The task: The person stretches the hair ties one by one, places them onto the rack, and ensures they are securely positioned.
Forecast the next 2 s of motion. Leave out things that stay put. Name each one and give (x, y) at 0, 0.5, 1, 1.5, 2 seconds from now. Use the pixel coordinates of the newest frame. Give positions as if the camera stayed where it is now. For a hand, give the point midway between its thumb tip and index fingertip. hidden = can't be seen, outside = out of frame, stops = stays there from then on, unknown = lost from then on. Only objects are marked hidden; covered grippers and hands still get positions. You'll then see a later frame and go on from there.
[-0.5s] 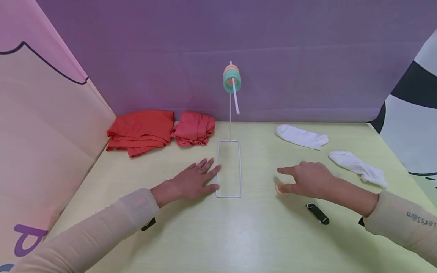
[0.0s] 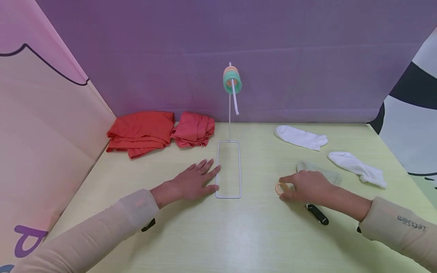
peach hair tie: (281, 189) (281, 189) (273, 143) (242, 114) (235, 95)
right hand: (272, 188) (271, 186) (263, 145) (237, 116) (232, 97)

